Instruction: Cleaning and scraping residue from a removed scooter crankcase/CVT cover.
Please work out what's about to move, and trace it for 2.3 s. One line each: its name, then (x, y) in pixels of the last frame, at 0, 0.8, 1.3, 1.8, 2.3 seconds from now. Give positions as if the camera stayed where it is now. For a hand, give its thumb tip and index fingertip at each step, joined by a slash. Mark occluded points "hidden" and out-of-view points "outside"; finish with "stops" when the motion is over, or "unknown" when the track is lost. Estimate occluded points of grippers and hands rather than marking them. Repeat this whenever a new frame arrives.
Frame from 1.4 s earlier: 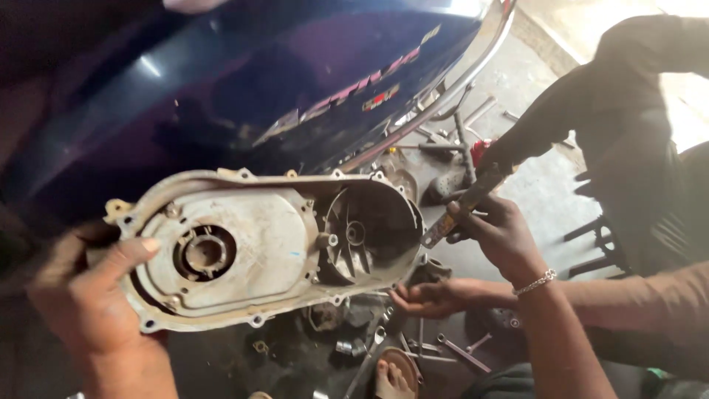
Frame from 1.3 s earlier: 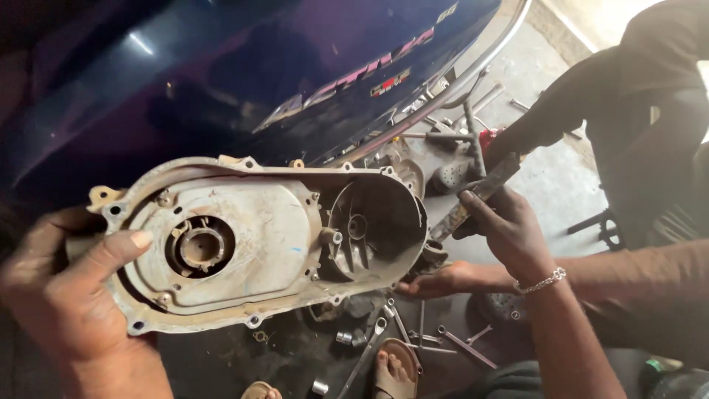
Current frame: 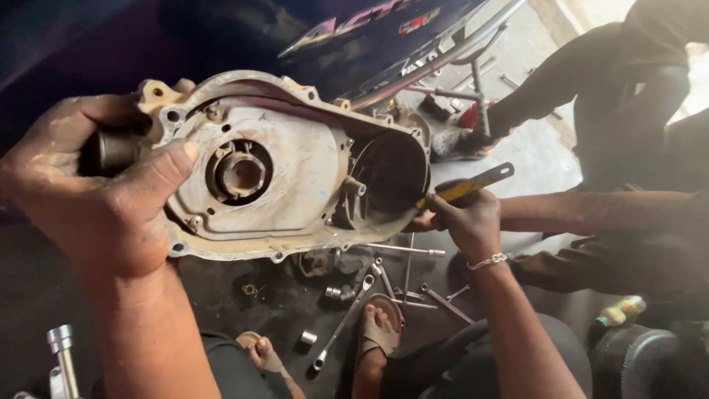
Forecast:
silver metal CVT cover: (290, 172) (289, 176) (286, 187) (291, 199) (299, 233)
yellow and black hacksaw blade: (464, 187) (456, 196) (427, 200) (415, 213) (374, 226)
left hand: (169, 157)/(145, 122) (180, 166)/(166, 126) (199, 167)/(187, 139) (214, 167)/(200, 130) (263, 197)/(250, 180)
right hand: (429, 198)/(433, 196) (418, 207)/(417, 209) (405, 211)/(405, 213) (395, 227)/(401, 229) (357, 241)/(363, 241)

